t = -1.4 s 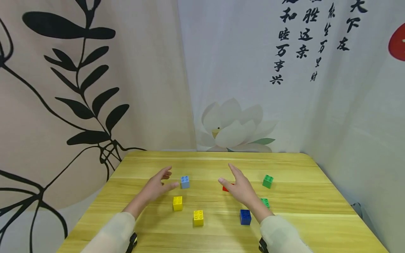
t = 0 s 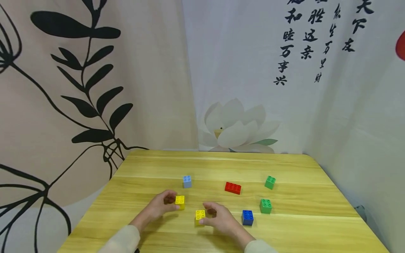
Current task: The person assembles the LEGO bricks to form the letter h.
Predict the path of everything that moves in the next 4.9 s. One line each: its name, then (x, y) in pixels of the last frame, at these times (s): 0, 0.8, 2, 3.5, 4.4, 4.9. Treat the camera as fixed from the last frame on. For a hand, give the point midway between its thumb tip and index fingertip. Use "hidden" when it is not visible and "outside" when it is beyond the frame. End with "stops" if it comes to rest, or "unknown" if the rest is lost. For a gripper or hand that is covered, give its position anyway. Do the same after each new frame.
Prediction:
yellow square brick: (180, 202) (182, 204) (201, 215) stops
yellow square brick: (200, 217) (201, 215) (201, 205) stops
left hand: (175, 199) (178, 203) (196, 213) (197, 213) (193, 210) (208, 186)
right hand: (197, 211) (197, 215) (197, 203) (195, 204) (205, 195) (260, 186)

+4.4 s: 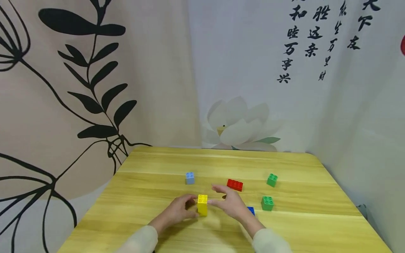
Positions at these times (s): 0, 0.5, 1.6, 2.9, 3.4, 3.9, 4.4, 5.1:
dark blue square brick: (251, 210) (251, 210) (249, 214) (249, 218) (249, 219) (248, 219) (248, 216) (249, 215)
green square brick: (267, 203) (267, 203) (265, 202) (250, 207) stops
left hand: (195, 205) (210, 182) (244, 212) (243, 213) (243, 213) (241, 207) (237, 191) (204, 177)
right hand: (207, 191) (262, 183) (259, 199) (243, 205) (243, 208) (244, 206) (243, 205) (245, 180)

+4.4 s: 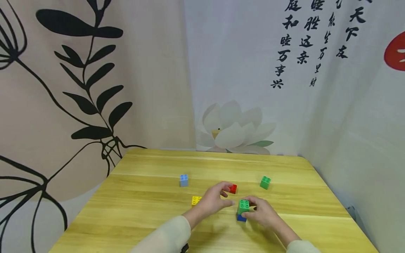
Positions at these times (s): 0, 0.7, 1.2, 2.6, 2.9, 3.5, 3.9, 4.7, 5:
yellow square brick: (197, 213) (197, 213) (197, 213) (228, 216) stops
yellow square brick: (196, 201) (196, 201) (197, 203) (228, 206) (228, 208) (228, 208) stops
red rectangular brick: (233, 188) (233, 188) (229, 186) (237, 194) (235, 197) stops
left hand: (231, 193) (199, 179) (191, 203) (224, 210) (224, 210) (224, 210) (225, 210) (227, 199) (227, 201)
right hand: (236, 207) (239, 183) (230, 187) (237, 195) (234, 198) stops

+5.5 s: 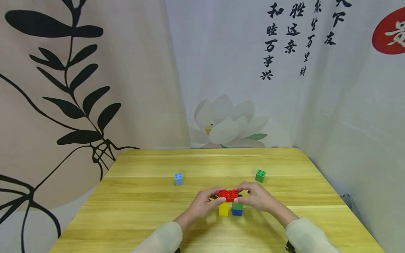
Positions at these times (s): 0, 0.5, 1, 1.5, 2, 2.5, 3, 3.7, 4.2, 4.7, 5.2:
yellow square brick: (223, 212) (223, 212) (223, 212) (223, 212) (224, 213) (226, 215) (216, 213) stops
yellow square brick: (225, 205) (225, 205) (225, 205) (225, 205) (225, 206) (227, 206) (219, 206) (215, 205) stops
green square brick: (238, 206) (238, 204) (238, 204) (238, 206) (237, 206) (240, 205) (235, 201) (238, 197) (236, 199) (234, 201) (232, 203)
red rectangular brick: (228, 195) (229, 196) (229, 197) (229, 196) (228, 196) (230, 197) (222, 197) (218, 195) stops
left hand: (222, 193) (223, 194) (223, 194) (224, 195) (223, 195) (224, 200) (216, 199) (212, 196) stops
right hand: (229, 196) (232, 197) (232, 201) (229, 195) (228, 196) (228, 195) (222, 195) (219, 191) (213, 196) (217, 193) (230, 203)

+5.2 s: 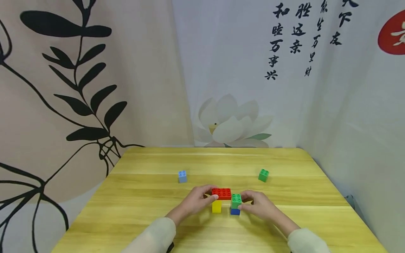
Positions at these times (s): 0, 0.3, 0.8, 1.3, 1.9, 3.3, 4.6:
green square brick: (263, 176) (263, 176) (263, 176) (263, 176) (263, 176) (218, 187) (218, 189)
left hand: (215, 192) (214, 192) (215, 192) (218, 192) (216, 193) (215, 197) (184, 171)
right hand: (234, 201) (230, 201) (228, 200) (225, 192) (236, 183) (214, 187) (214, 191)

